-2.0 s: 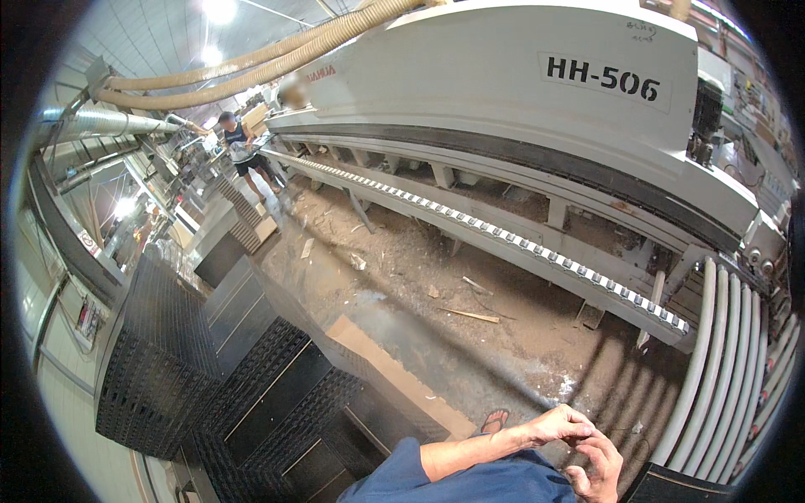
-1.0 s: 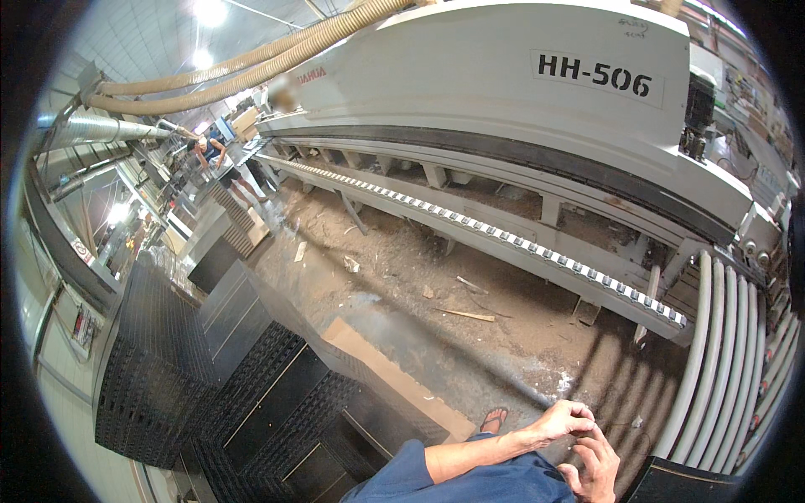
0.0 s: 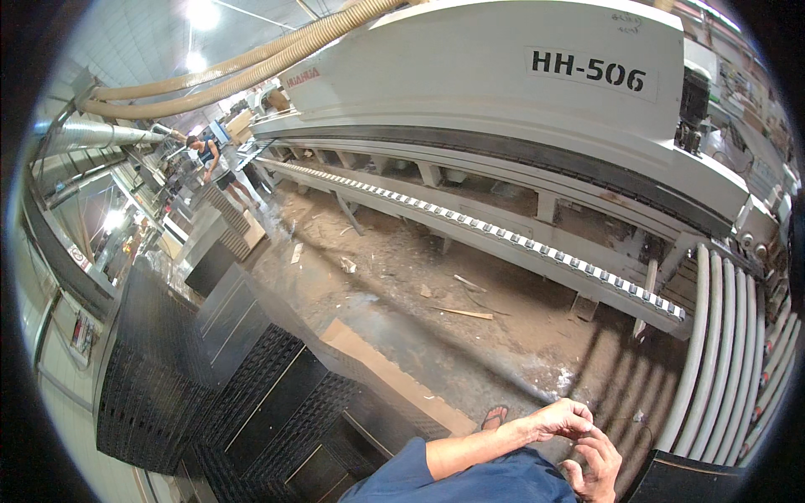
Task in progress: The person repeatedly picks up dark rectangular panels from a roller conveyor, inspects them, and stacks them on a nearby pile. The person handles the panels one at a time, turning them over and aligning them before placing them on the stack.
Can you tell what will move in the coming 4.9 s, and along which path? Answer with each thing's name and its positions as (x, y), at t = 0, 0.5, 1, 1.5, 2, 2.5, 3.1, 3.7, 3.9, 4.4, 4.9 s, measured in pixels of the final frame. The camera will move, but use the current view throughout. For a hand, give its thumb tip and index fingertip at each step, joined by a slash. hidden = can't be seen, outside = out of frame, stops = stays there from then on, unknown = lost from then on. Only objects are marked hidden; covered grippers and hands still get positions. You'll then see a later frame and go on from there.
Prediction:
left hand: (589, 426)/(589, 425) (592, 424)/(596, 417) (597, 431)/(598, 426) (602, 432)/(604, 427) (607, 428)/(610, 425) (607, 430)/(607, 429) (601, 434)/(600, 430) (601, 438)/(599, 433) (601, 437)/(600, 434) (600, 441)/(599, 438) (594, 436)/(598, 431)
right hand: (570, 462)/(582, 447) (569, 462)/(587, 452) (572, 465)/(586, 458) (577, 465)/(591, 458) (582, 463)/(596, 457) (581, 465)/(592, 457) (577, 466)/(587, 458) (576, 469)/(585, 462) stops

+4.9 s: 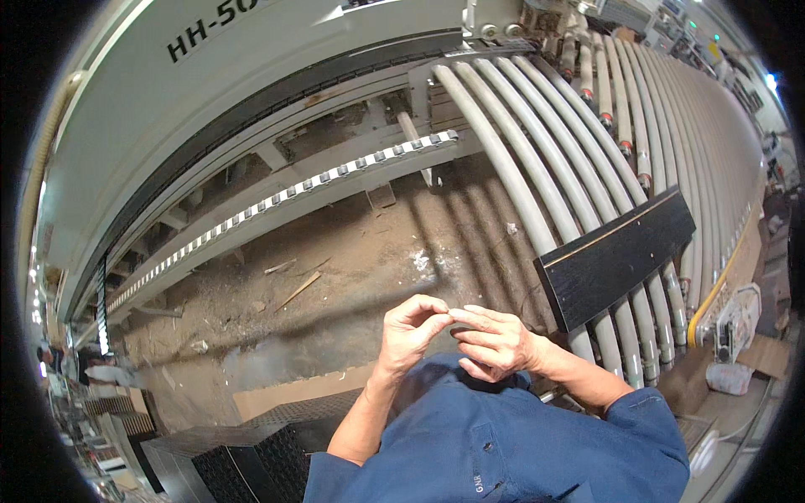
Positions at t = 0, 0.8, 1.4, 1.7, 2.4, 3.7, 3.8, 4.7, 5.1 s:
left hand: (447, 318)/(444, 311) (453, 317)/(449, 312) (458, 320)/(452, 317) (464, 312)/(459, 307) (465, 310)/(461, 306) (435, 275)/(439, 284) (426, 269)/(429, 280) (487, 296)/(483, 291) (492, 300)/(488, 298)
right hand: (466, 357)/(469, 347) (471, 353)/(473, 343) (474, 358)/(474, 347) (475, 355)/(474, 343) (478, 344)/(480, 333) (519, 322)/(528, 313) (523, 321)/(531, 310) (503, 333)/(505, 321) (505, 346)/(504, 334)

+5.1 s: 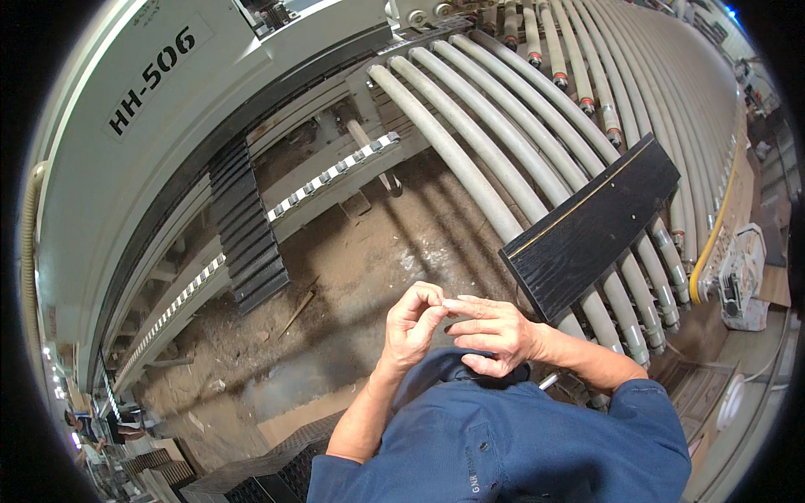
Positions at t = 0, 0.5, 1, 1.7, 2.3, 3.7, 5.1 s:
black grooved panel: (244, 229) (244, 229) (244, 229) (244, 229) (444, 87) (490, 147) (619, 216)
left hand: (445, 309)/(440, 309) (440, 298)/(436, 297) (454, 296)/(451, 294) (483, 279)/(489, 275) (420, 240)/(443, 224) (461, 169)/(469, 154) (498, 273)/(527, 239)
right hand: (469, 354)/(464, 342) (476, 350)/(463, 341) (479, 338)/(476, 324) (507, 327)/(500, 319) (507, 158)/(507, 138) (456, 280)/(462, 257) (531, 327)/(564, 302)

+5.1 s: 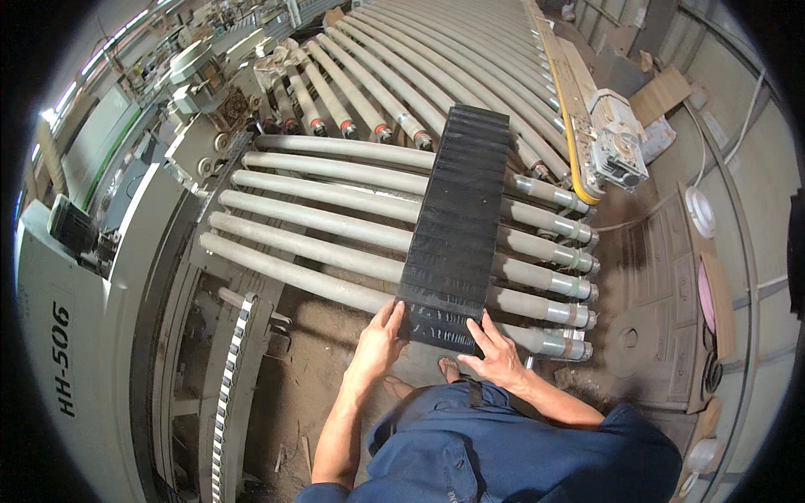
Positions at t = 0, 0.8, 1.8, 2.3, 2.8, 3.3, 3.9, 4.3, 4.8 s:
black grooved panel: hidden hidden hidden hidden hidden (238, 308) (266, 242) (281, 208) (288, 244)
left hand: (403, 344)/(401, 303) (408, 338)/(402, 300) (406, 334)/(402, 298) (390, 370)/(368, 351) (379, 438)/(381, 442) (393, 439)/(398, 437) (371, 427)/(379, 429) (370, 432)/(375, 431) (326, 380)/(330, 375)
right hand: (463, 360)/(471, 322) (468, 352)/(475, 313) (468, 351)/(475, 313) (455, 328)/(465, 287) (333, 389)/(304, 370) (313, 352)/(296, 335) (332, 279)/(324, 262) (347, 242)/(341, 224) (330, 335)/(335, 315)

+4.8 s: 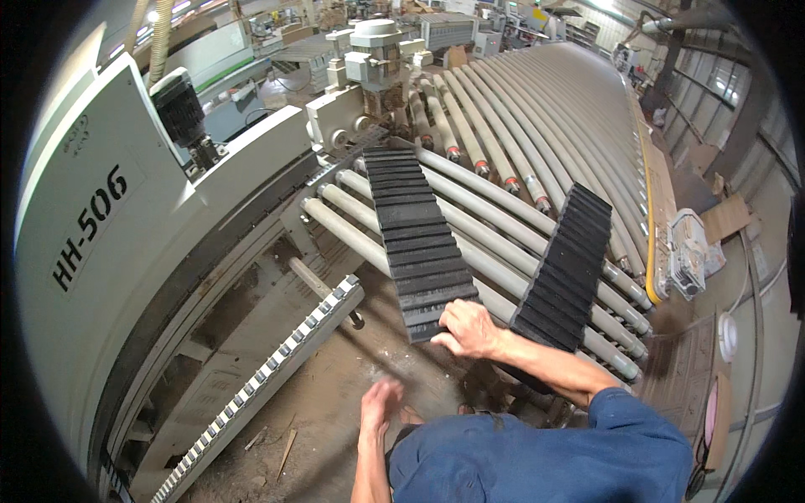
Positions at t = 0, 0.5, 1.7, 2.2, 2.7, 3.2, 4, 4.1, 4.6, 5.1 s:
black wood-grain panel pair: hidden hidden hidden hidden hidden hidden (558, 302) (553, 307) (557, 315) (541, 319)
black grooved panel: (562, 284) (562, 284) hidden hidden hidden hidden (550, 290) (547, 297) (548, 308) (530, 305)
black grooved panel: (416, 245) (510, 265) (562, 271) (556, 279) (537, 331) (500, 381) (535, 281) (534, 289) (530, 301) (517, 294)
left hand: (388, 385)/(393, 382) (493, 296)/(509, 296) (508, 292)/(484, 263) (516, 360)/(502, 353) (478, 436)/(461, 415) (391, 488)/(389, 475) (407, 405)/(388, 376) (415, 401)/(392, 371) (460, 392)/(410, 336) (473, 389)/(410, 343)
right hand: (437, 343)/(450, 326) (498, 369)/(524, 354) (506, 415)/(484, 412) (579, 376)/(567, 371) (598, 350)/(594, 340) (575, 267)/(571, 276) (638, 272)/(632, 245) (633, 277)/(628, 249) (651, 265)/(638, 257) (658, 243)/(637, 241)

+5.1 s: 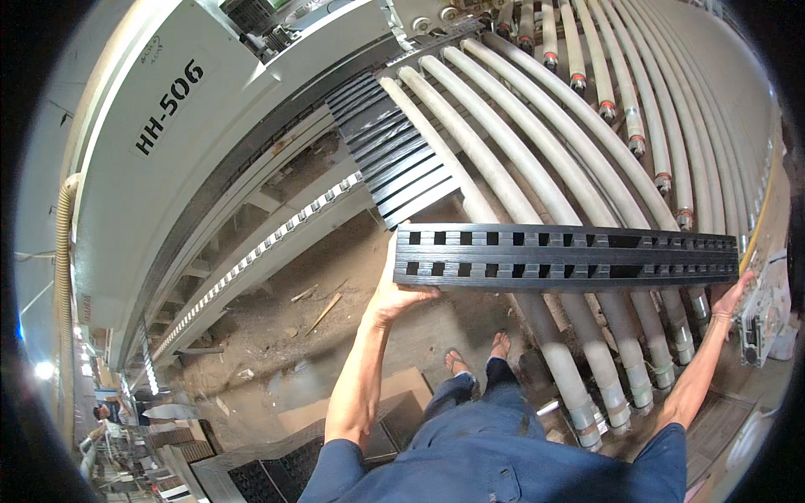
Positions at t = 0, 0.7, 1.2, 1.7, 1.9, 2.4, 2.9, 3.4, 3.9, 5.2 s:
black wood-grain panel pair: (576, 270) (565, 270) (508, 308) hidden hidden hidden hidden hidden hidden hidden
black grooved panel: (576, 250) (564, 251) (508, 291) hidden hidden hidden hidden hidden hidden hidden
black grooved panel: (576, 234) (567, 235) (518, 265) (412, 450) (380, 478) (326, 497) (328, 494) outside outside outside
left hand: (441, 298)/(408, 225) (437, 297)/(404, 227) (414, 384)/(364, 333) outside outside outside outside outside outside outside
right hand: (749, 273)/(731, 255) (741, 267)/(726, 253) (716, 220)/(700, 213) (393, 245)/(403, 250) (295, 336)/(321, 325) (249, 440)/(264, 436) (245, 441)/(261, 435) (247, 446)/(262, 437) (248, 455)/(263, 449) (278, 414)/(292, 420)

